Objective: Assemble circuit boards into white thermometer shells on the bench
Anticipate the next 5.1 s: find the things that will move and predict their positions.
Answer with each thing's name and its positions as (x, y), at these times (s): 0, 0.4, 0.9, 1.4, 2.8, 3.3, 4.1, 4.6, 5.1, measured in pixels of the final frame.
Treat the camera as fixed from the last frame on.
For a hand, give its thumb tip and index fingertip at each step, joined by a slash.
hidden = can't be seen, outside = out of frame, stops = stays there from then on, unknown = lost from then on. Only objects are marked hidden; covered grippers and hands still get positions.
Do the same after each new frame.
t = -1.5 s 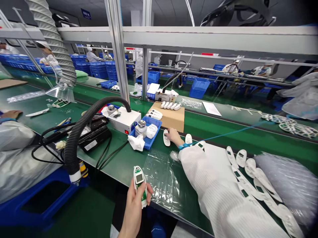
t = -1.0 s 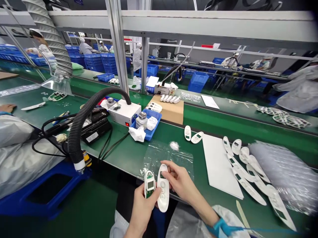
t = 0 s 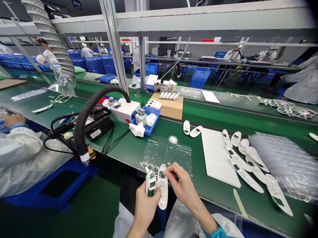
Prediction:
white thermometer body with green circuit board: (151, 185) (152, 186) (144, 187) (83, 196) (99, 196) (110, 197) (130, 188) (148, 187) (198, 189)
white thermometer front cover: (162, 187) (163, 188) (157, 188) (101, 180) (120, 188) (129, 192) (136, 188) (152, 188) (203, 190)
small clear display lens: (162, 175) (163, 176) (156, 175) hidden hidden hidden hidden hidden hidden
left hand: (160, 186)/(160, 185) (161, 187)/(160, 187) (154, 187)/(153, 189) (72, 188)/(91, 185) (93, 184)/(105, 182) (105, 184)/(118, 181) (134, 179)/(135, 172) (153, 179)/(154, 174) unknown
right hand: (167, 171)/(167, 178) (167, 172)/(167, 178) (156, 178)/(161, 178) (98, 171)/(99, 178) (122, 176)/(115, 185) (132, 180)/(125, 190) (134, 192)/(132, 179) (152, 190)/(149, 181) (204, 183)/(193, 181)

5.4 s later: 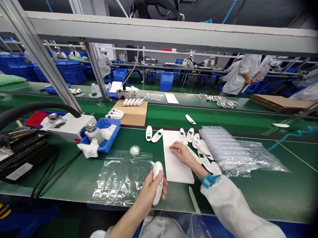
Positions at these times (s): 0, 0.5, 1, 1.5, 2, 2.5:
white thermometer body with green circuit board: (157, 183) (161, 170) (153, 177) (149, 183) (149, 184) (140, 181)
white thermometer front cover: (160, 184) (164, 170) (154, 177) (151, 183) (150, 184) (142, 182)
left hand: (164, 171)/(165, 177) (167, 157)/(168, 164) (150, 161)/(160, 172) (146, 166)/(156, 178) (152, 170)/(158, 177) (137, 166)/(148, 176)
right hand: (170, 151)/(168, 151) (172, 147)/(172, 148) (158, 167)/(159, 170) (153, 168)/(154, 172) (154, 168)/(155, 172) (146, 168)/(146, 168)

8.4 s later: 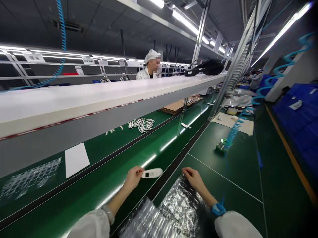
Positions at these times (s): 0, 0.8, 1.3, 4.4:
white thermometer front cover: (152, 173) hidden hidden (171, 193)
left hand: (143, 173)/(145, 175) (153, 130)/(148, 124) (147, 131)/(143, 127) (79, 219)/(84, 200)
right hand: (183, 170)/(180, 171) (186, 159)/(184, 159) stops

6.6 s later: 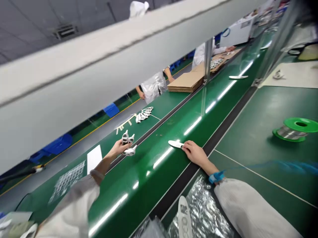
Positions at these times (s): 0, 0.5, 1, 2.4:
white thermometer front cover: (176, 144) (168, 163) outside hidden
bunch of white thermometer shells with circuit boards: (128, 143) outside outside hidden
left hand: (131, 144)/(130, 144) outside outside unknown
right hand: (183, 148)/(181, 150) (171, 179)/(175, 171) outside unknown

